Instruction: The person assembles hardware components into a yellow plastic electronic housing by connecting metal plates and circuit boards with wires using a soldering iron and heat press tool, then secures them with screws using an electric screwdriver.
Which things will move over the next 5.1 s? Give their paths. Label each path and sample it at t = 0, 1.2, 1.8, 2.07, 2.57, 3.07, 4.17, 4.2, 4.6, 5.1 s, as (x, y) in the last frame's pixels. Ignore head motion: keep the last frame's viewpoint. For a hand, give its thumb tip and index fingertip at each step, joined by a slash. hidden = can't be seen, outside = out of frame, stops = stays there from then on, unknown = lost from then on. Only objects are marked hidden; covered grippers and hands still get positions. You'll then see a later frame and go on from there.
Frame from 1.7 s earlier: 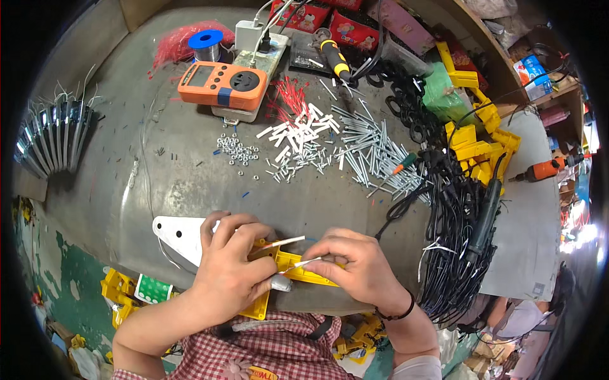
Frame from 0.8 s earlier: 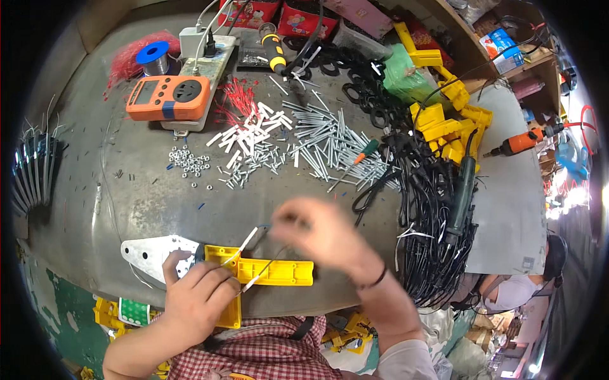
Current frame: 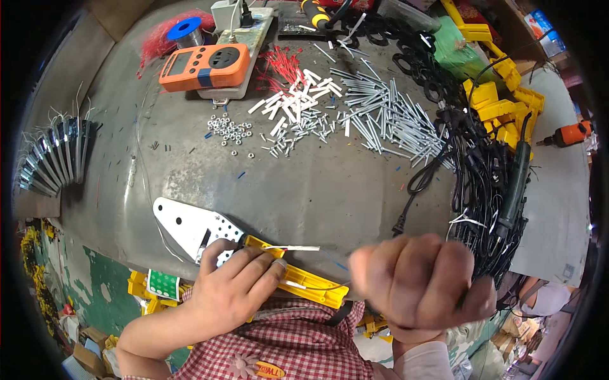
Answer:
yellow housing with metal heating plate: (259, 260) (265, 230) (268, 230) (260, 228) (236, 204) (264, 229) (252, 216) (251, 214) (254, 215) (260, 217)
small green and orange screwdriver: hidden (357, 257) (333, 241) (348, 189) (362, 132) (368, 102) stops
black power cord: (419, 182) (419, 182) (419, 182) (419, 182) (407, 166) (418, 187) (420, 200) (422, 198) (411, 205) (412, 198)
left hand: (264, 284)/(274, 263) (260, 270)/(272, 241) (265, 278)/(273, 249) (253, 290)/(254, 262) (342, 291)/(338, 223) (292, 281)/(296, 261) (252, 249)/(280, 222) (253, 248)/(281, 224) (261, 242)/(291, 210) (257, 283)/(257, 262)
right hand: (440, 297)/(387, 311) (389, 241)/(332, 276) (320, 210)/(294, 259) (273, 233)/(254, 257) (265, 250)/(251, 245) (400, 220)/(401, 189) (360, 245)/(358, 221) (360, 244)/(358, 216) (305, 234)/(292, 215) (280, 233)/(264, 206)

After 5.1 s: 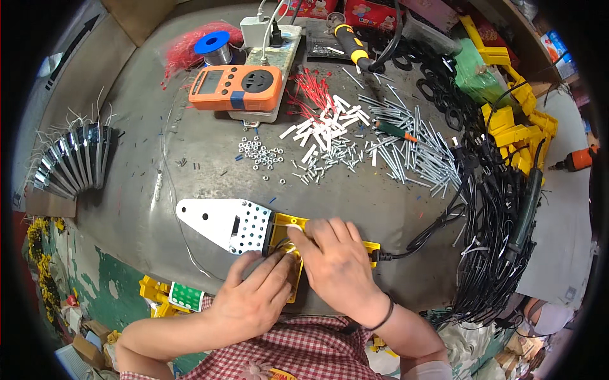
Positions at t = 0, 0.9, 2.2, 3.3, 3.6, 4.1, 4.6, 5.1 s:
yellow housing cover half: hidden hidden hidden hidden (507, 104) (404, 185) (462, 222) (382, 182)
left hand: (282, 300)/(283, 281) (275, 290)/(286, 267) (271, 292)/(273, 274) (277, 293)/(282, 274) (274, 294)/(281, 270) (281, 293)/(293, 272) (284, 294)/(291, 272) (295, 297)/(299, 260)
right hand: (309, 255)/(296, 230) (508, 139)/(509, 137) (521, 114)/(532, 118) (486, 116)/(495, 106) (513, 126)/(524, 105) (486, 200)/(510, 177) (416, 238)/(419, 203) (399, 206)/(410, 179)

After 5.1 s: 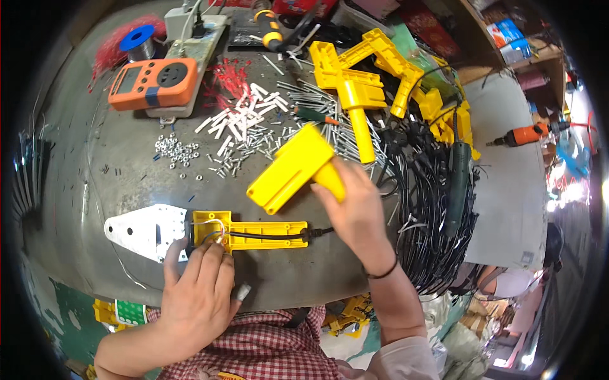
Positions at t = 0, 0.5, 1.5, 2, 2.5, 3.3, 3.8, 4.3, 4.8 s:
yellow housing with metal heating plate: (211, 234) (215, 231) (215, 235) (201, 239) (224, 245) (210, 249) (210, 249) (217, 249) (220, 245)
yellow housing cover half: (301, 168) (296, 174) (239, 246) (222, 248) (247, 251) (228, 257) (228, 257) (232, 258) (238, 255)
left hand: (231, 297)/(225, 259) (243, 284)/(259, 241) (221, 316)/(226, 289) (226, 250)/(211, 206) (260, 275)/(244, 222) (195, 177)/(202, 153) (233, 331)/(234, 314) (247, 315)/(258, 293) (235, 257)/(229, 213)
right hand: (321, 190)/(330, 162) (316, 247)/(318, 230) (268, 258)/(263, 219) (263, 249)/(271, 223) (292, 204)/(298, 192) (271, 192)/(270, 182) (270, 315)/(269, 307) (238, 244)/(221, 225) (315, 164)/(308, 155)

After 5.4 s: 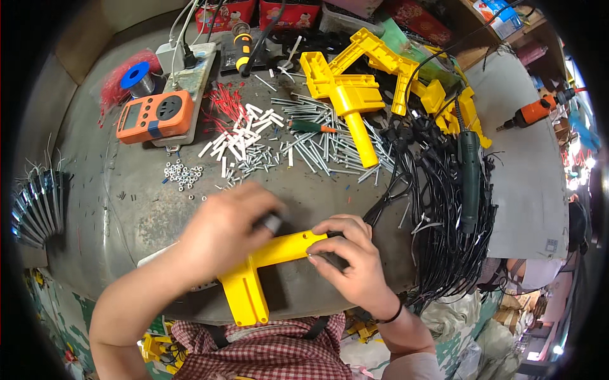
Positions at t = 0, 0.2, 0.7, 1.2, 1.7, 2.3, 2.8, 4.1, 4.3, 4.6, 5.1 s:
yellow housing cover half: (244, 274) (251, 278) (253, 278) (256, 278) (252, 277) (251, 274) (253, 279) (245, 266) stops
dark green electric screwdriver: (469, 176) (469, 176) (469, 176) (469, 176) (469, 176) (469, 176) (469, 176) (421, 254) (383, 246) (336, 227) (391, 289)
long silver screw: hidden hidden hidden (408, 212) (396, 227) (269, 221) hidden hidden hidden hidden hidden
long silver screw: hidden hidden hidden (406, 201) (437, 224) (301, 284) hidden hidden hidden hidden hidden
left hand: (262, 227)/(273, 208) (297, 243)/(310, 229) (277, 261)/(298, 230) (268, 244)/(290, 207) (276, 240)/(295, 202) (241, 232)/(266, 206) (253, 250)/(278, 236) (294, 274)/(291, 262) (291, 273)/(288, 266) (296, 279)/(292, 259) (294, 281)/(294, 257)
right hand: (316, 260)/(319, 252) (314, 260)/(315, 253) (402, 219)/(400, 210) (414, 212)/(413, 206) (390, 227)/(393, 219) (308, 292)/(306, 276) (279, 290)/(275, 277) (371, 300)/(360, 224) (393, 285)/(338, 263) (385, 287)/(368, 236) (428, 288)/(348, 298)

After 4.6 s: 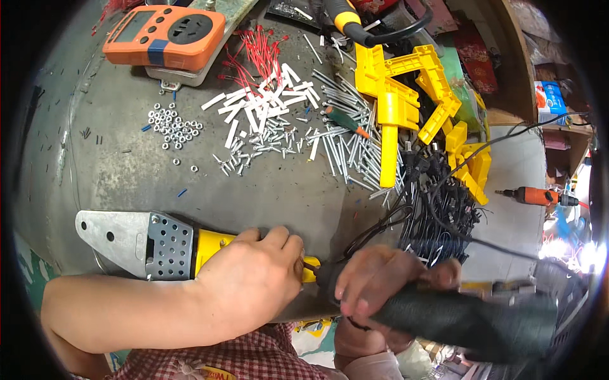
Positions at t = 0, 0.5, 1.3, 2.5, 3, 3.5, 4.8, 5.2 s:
yellow housing with metal heating plate: (209, 253) (207, 244) (215, 246) (242, 236) (237, 237) (226, 240) (242, 284) (241, 288)
yellow housing cover half: (228, 261) (226, 254) (246, 254) (261, 254) (258, 255) (253, 253) (261, 302) (256, 297)
dark green electric screwdriver: (447, 319) (436, 347) (458, 379) outside outside outside outside (400, 289)
left hand: (283, 287)/(283, 263) (279, 287)/(284, 261) (281, 300)/(308, 277) (230, 267)/(277, 245) (224, 271)/(270, 242) (218, 281)/(258, 244) (233, 319)/(259, 305) (222, 317)/(230, 270)
right hand: (417, 343)/(419, 296) (435, 340)/(361, 336) outside/(510, 319) outside outside outside outside/(292, 348) (460, 307)/(454, 256)

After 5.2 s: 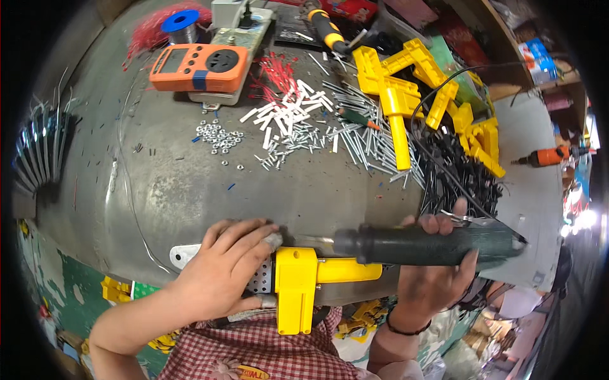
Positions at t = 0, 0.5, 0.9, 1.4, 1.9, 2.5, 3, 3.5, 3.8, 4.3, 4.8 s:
dark green electric screwdriver: (423, 245) (422, 262) (409, 254) (409, 257) stops
left hand: (267, 299)/(274, 250) (256, 298)/(263, 229) (260, 295)/(265, 228) (217, 182)/(228, 176) (189, 202)/(200, 186) (240, 266)/(232, 257) (241, 265)/(233, 258) (245, 269)/(246, 248) (242, 269)/(255, 250) (242, 264)/(254, 253) (247, 267)/(255, 257)
right hand: (482, 254)/(466, 208) (466, 254)/(453, 233) (454, 249)/(442, 225) (453, 249)/(440, 225) (454, 251)/(442, 225) (453, 254)/(442, 227) (455, 259)/(446, 232) (455, 255)/(447, 228) (454, 255)/(446, 227) (455, 259)/(448, 232) (455, 253)/(447, 231)

